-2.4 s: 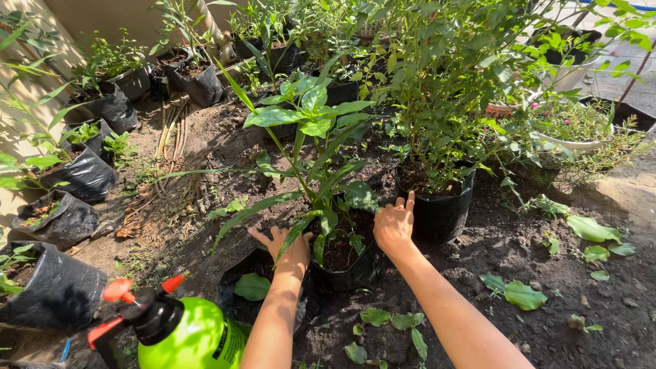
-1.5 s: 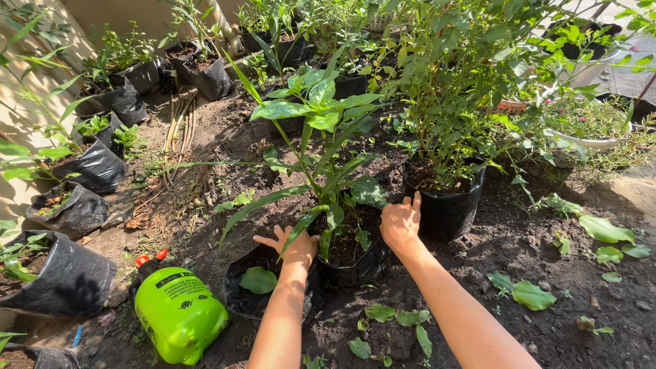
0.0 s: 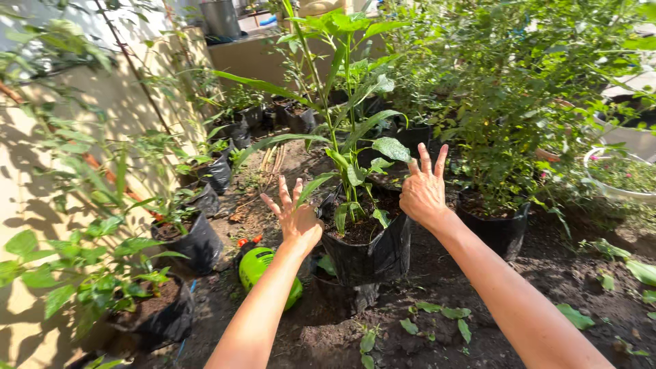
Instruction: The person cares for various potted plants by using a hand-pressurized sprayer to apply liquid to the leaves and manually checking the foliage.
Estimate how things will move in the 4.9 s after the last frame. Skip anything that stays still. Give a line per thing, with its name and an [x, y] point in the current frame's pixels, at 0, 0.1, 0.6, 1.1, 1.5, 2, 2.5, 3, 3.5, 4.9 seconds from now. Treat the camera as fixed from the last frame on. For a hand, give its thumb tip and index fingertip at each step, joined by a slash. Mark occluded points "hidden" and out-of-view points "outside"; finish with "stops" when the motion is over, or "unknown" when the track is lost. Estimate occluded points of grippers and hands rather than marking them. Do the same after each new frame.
black grow bag with broad-leaved plant: [366, 238] [343, 248] [178, 319] outside outside outside outside stops
green pump sprayer: [266, 275] [266, 275] [266, 275] [266, 275] [266, 275] [246, 299] [256, 294] [263, 294] [269, 298] [278, 329]
left hand: [310, 223]/[310, 211] [286, 228]/[285, 222] [119, 292]/[112, 291] outside/[85, 355] outside outside [251, 318]/[234, 287] [251, 297]/[231, 284] [264, 283]/[244, 268] [253, 291]/[238, 275]
right hand: [408, 194]/[414, 195] [387, 198]/[396, 198] [243, 251]/[253, 246] [201, 345]/[212, 335] outside/[225, 347] [232, 342]/[241, 326] [267, 331]/[265, 303] [264, 336]/[260, 298] [274, 365]/[266, 322] [259, 291]/[276, 271]

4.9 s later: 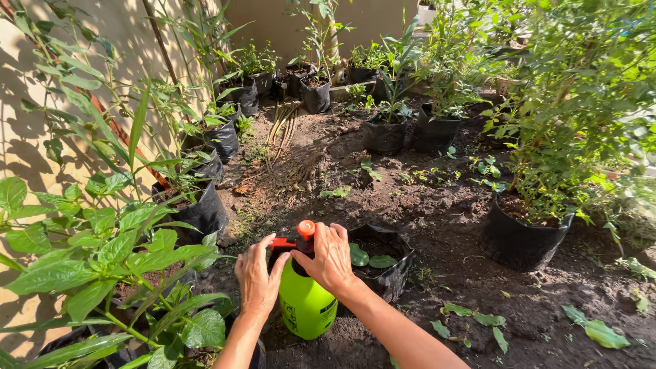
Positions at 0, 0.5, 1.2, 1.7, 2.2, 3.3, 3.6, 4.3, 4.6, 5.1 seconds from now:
green pump sprayer: [308, 292] [428, 261] [480, 236] [461, 229] [443, 235] [432, 205] [439, 212] [440, 209] [437, 212] [427, 219]
left hand: [288, 252]/[272, 234] [389, 207]/[386, 185] [435, 205]/[441, 192] [415, 227]/[406, 185] [414, 215]/[400, 182] [432, 189]/[421, 174] [443, 175]/[433, 157] [436, 128]/[436, 129] [444, 134]/[436, 137] [438, 156]/[426, 148]
right hand: [293, 252]/[312, 233] [393, 204]/[413, 166] [456, 207]/[476, 176] [461, 205]/[474, 166] [442, 240]/[447, 217] [479, 231]/[480, 213] [475, 226]/[474, 210] [499, 206]/[500, 192] [500, 205]/[500, 191] [487, 216]/[487, 204]

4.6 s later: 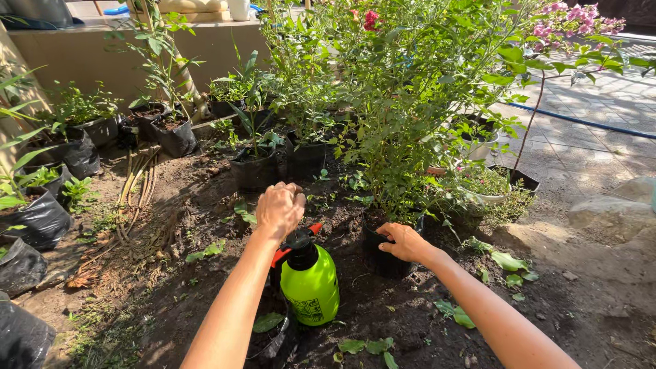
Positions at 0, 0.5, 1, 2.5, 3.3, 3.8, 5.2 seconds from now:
left hand: [298, 191]/[293, 193] [301, 214]/[291, 202] [282, 246]/[282, 256] [289, 204]/[286, 198] [349, 201]/[340, 190] [345, 187]/[352, 177] [349, 138]/[351, 137]
right hand: [380, 246]/[379, 230] [372, 260]/[371, 244] [377, 247]/[379, 233] [385, 231]/[383, 214] [374, 245]/[372, 230] [385, 224]/[386, 205] [375, 195]/[377, 184]

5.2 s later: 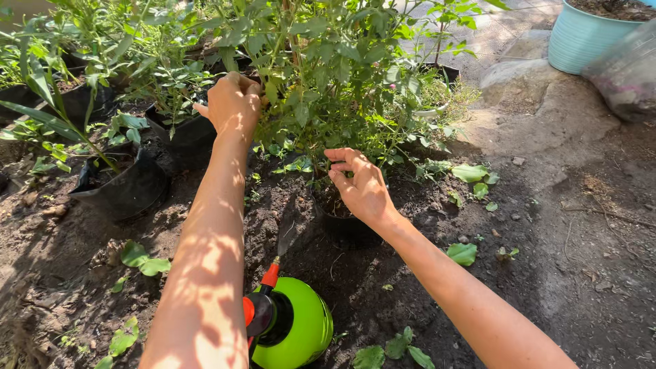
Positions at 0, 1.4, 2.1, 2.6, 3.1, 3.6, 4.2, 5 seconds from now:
small leafy sprig: [269, 94] [333, 232] [344, 288] stops
left hand: [255, 90]/[257, 87] [328, 202]/[326, 206] [297, 253]/[297, 242] [385, 115]/[381, 91] [357, 111]/[353, 88] [356, 129]/[367, 103] [369, 134]/[382, 114] [368, 141]/[377, 123]
right hand: [334, 171]/[330, 152] [411, 226]/[399, 213] [407, 160]/[397, 141] [428, 144]/[403, 133] [422, 125]/[401, 116] [389, 113]/[375, 87] [366, 71]/[378, 79] [374, 55]/[385, 41]

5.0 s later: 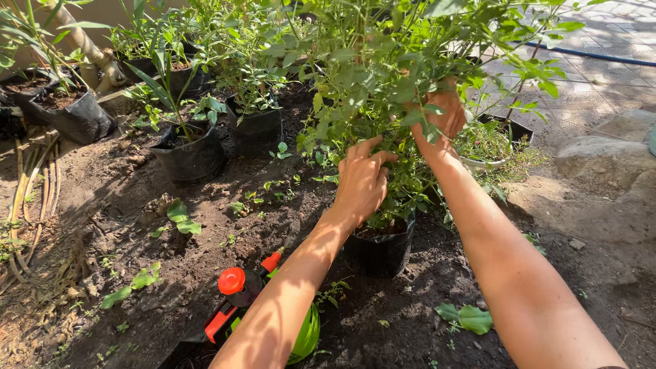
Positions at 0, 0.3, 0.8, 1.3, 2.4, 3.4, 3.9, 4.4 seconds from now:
left hand: [382, 173]/[394, 159] [381, 172]/[392, 158] [379, 177]/[380, 155] [371, 227]/[351, 182] [321, 130]/[340, 109] [311, 120]/[312, 103] [325, 111]/[322, 109] [333, 110]/[321, 105]
right hand: [415, 99]/[427, 89] [414, 95]/[424, 83] [428, 151]/[435, 148] [394, 218]/[388, 206] [395, 177]/[388, 171] [396, 173]/[391, 168] [390, 170]/[385, 164] [379, 162]/[374, 154]

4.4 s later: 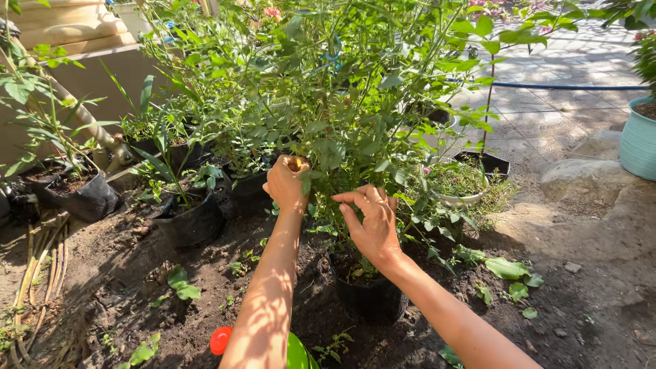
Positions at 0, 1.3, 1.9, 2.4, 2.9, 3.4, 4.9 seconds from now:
bunch of yellowed leaves: [296, 164] [298, 160] [311, 290] [308, 297] [311, 323] [323, 341] hidden
left hand: [306, 167]/[297, 164] [296, 160]/[288, 151] [315, 274]/[306, 263] [310, 273]/[313, 266] [313, 291]/[324, 279] [358, 286]/[342, 257] [351, 242]/[355, 238]
right hand: [343, 207]/[338, 201] [352, 203]/[347, 195] [357, 221]/[348, 212] [370, 280]/[355, 275] [399, 284]/[387, 268] [382, 277]/[381, 247] [371, 232]/[371, 229]

